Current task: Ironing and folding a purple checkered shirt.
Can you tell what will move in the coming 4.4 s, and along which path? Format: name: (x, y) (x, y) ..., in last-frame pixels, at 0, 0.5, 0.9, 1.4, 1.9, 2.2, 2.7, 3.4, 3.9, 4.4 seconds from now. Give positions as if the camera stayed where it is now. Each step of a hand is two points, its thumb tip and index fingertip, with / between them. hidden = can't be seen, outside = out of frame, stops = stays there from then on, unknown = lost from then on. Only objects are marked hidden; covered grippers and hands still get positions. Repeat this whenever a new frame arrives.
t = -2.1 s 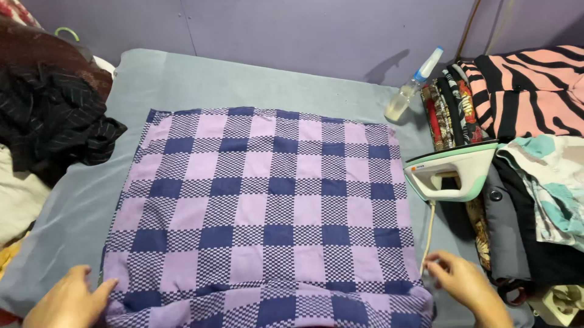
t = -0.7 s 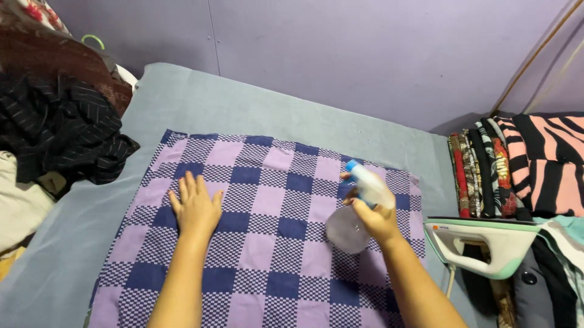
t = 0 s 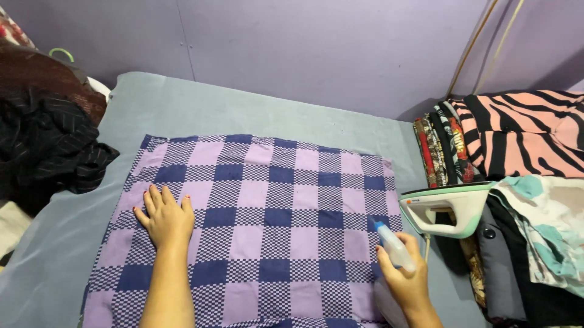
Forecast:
purple checkered shirt: (254, 235) (254, 235) (254, 235) (254, 235) (254, 235) (254, 235) (251, 231) (249, 231) (248, 232) (261, 213)
clear spray bottle with blue nozzle: (392, 272) (409, 229) (388, 115) (381, 112) stops
white and mint green iron: (447, 210) (447, 210) (447, 210) (447, 210) (447, 210) (445, 194) (371, 218) (411, 211) (408, 179) (415, 188)
left hand: (187, 198)/(161, 186) (184, 201)/(159, 188) (184, 203)/(157, 191) (183, 203)/(156, 193) (181, 197)/(151, 186) (160, 183)/(123, 180) (135, 174)/(125, 175) (130, 178)/(120, 178) (132, 175)/(121, 178) (327, 174)/(315, 154)
right hand: (379, 249)/(391, 238) (425, 211)/(434, 194) (399, 97)/(409, 87) (391, 121)/(402, 114) (431, 245)/(445, 241) (447, 217)/(463, 212) (378, 219)/(385, 211) (417, 206)/(431, 213) (408, 164)/(421, 171) (413, 181)/(427, 188)

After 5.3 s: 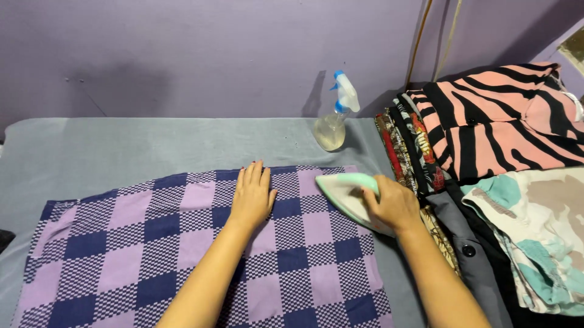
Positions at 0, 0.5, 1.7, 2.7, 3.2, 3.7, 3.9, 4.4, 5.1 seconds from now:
purple checkered shirt: (210, 266) (210, 266) (221, 267) (210, 278) (203, 272) (212, 275) (212, 272) (210, 276) (203, 281)
white and mint green iron: (357, 200) (308, 194) (270, 205) (72, 220) (266, 223) (121, 241) (52, 243) (167, 237) (212, 221)
left hand: (277, 190)/(265, 166) (154, 211)/(136, 196) (54, 226)/(28, 231) (29, 216)/(31, 225) (28, 222)/(28, 237) (32, 275)/(26, 287) (25, 279)/(24, 289) (23, 277)/(24, 286) outside
right hand: (364, 188)/(375, 182) (312, 182)/(325, 173) (288, 189)/(298, 177) (55, 206)/(83, 190) (286, 201)/(302, 191) (132, 228)/(153, 212) (40, 235)/(66, 216) (185, 218)/(205, 205) (227, 202)/(244, 190)

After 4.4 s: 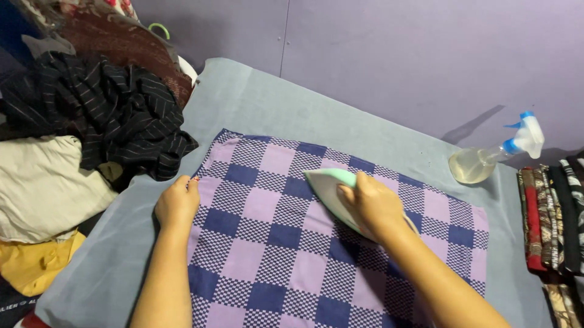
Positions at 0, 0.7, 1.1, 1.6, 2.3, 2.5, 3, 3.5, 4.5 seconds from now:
purple checkered shirt: (330, 248) (318, 247) (328, 252) (327, 250) (320, 264) (321, 265) (317, 264) (299, 258) (293, 243)
white and mint green iron: (345, 200) (374, 202) (290, 191) (266, 233) (427, 317) (357, 292) outside (488, 317) (570, 250)
left hand: (196, 179)/(190, 186) (171, 218)/(164, 223) (172, 215)/(168, 220) (169, 213)/(166, 219) (167, 261)/(161, 269) (161, 254)/(151, 264) (149, 251)/(143, 251) (143, 242)/(135, 246) (167, 222)/(146, 227)
right hand: (340, 189)/(361, 186) (373, 191)/(394, 187) (286, 182)/(303, 168) (256, 218)/(275, 210) (431, 315)/(452, 305) (353, 278)/(378, 272) (265, 311)/(289, 302) (491, 296)/(521, 315) (580, 265)/outside

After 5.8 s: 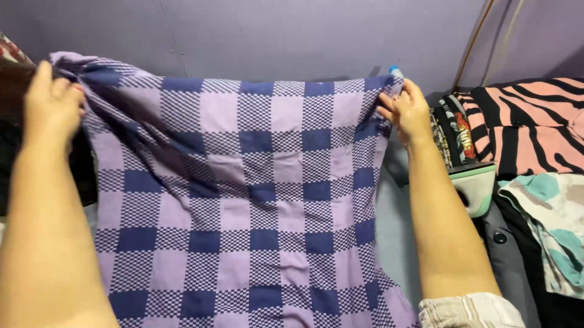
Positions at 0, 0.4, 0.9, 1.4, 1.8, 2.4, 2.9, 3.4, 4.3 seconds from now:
clear spray bottle with blue nozzle: (395, 73) (395, 73) (395, 73) (395, 73) (395, 73) (397, 98) (405, 245) (423, 273) (419, 300)
left hand: (78, 88)/(59, 70) (133, 227)/(104, 223) (97, 288)/(94, 294) (96, 282)/(72, 277) (303, 228)/(287, 196) (320, 239)/(307, 206) (322, 237)/(308, 205) (318, 235)/(305, 206) outside/(350, 307)
right hand: (397, 96)/(399, 79) (377, 217)/(389, 207) (382, 287)/(392, 273) (421, 309)/(427, 301) (382, 122)/(401, 114) (427, 104)/(430, 93) (423, 213)/(406, 187) (459, 228)/(435, 200) (400, 265)/(411, 247)

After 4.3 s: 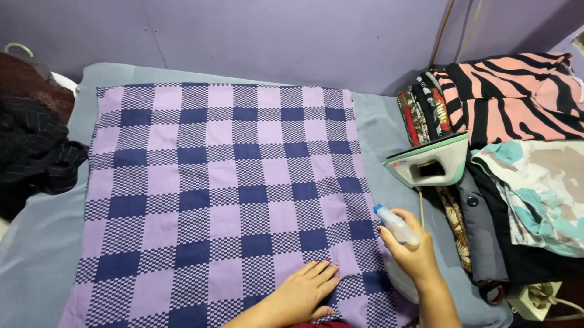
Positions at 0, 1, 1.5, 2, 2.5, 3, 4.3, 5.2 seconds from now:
purple checkered shirt: (228, 205) (228, 205) (228, 205) (228, 205) (228, 205) (230, 197) (240, 185) (244, 180)
clear spray bottle with blue nozzle: (399, 251) (343, 136) (374, 91) stops
white and mint green iron: (431, 162) (431, 162) (431, 162) (431, 162) (407, 141) (357, 165) (223, 150) (120, 145)
left hand: (331, 312)/(336, 274) (327, 286)/(332, 277) (328, 258)/(327, 233) (332, 268)/(336, 248) (234, 212)/(233, 200) (63, 224)/(52, 228) (86, 196)/(79, 204) (80, 191)/(80, 200)
right hand: (381, 230)/(390, 213) (344, 115)/(349, 98) (382, 68)/(401, 56) (397, 197)/(403, 188) (421, 153)/(437, 146) (362, 154)/(372, 141) (222, 143)/(229, 131) (103, 138)/(117, 124)

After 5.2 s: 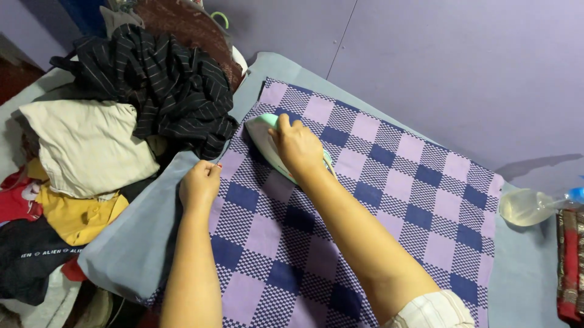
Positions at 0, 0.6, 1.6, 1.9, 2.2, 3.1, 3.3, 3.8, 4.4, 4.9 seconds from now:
purple checkered shirt: (351, 223) (345, 221) (347, 229) (339, 227) (334, 227) (328, 231) (329, 234) (325, 231) (317, 228) (309, 225)
white and mint green iron: (281, 149) (313, 197) (260, 206) (307, 236) (423, 251) (464, 290) (379, 235) (411, 257) outside outside
left hand: (221, 164)/(215, 170) (223, 176)/(210, 181) (200, 206)/(196, 213) (199, 205)/(195, 212) (197, 202)/(193, 211) (185, 203)/(184, 211) (184, 205)/(183, 212) (179, 203)/(178, 209) (179, 200)/(177, 205) (169, 201)/(170, 204)
right hand: (268, 134)/(284, 126) (306, 184)/(322, 178) (249, 194)/(263, 182) (296, 224)/(311, 214) (415, 226)/(433, 224) (445, 264)/(466, 263) (361, 217)/(380, 210) (392, 238)/(411, 234) outside/(554, 322) (534, 306)/(553, 313)

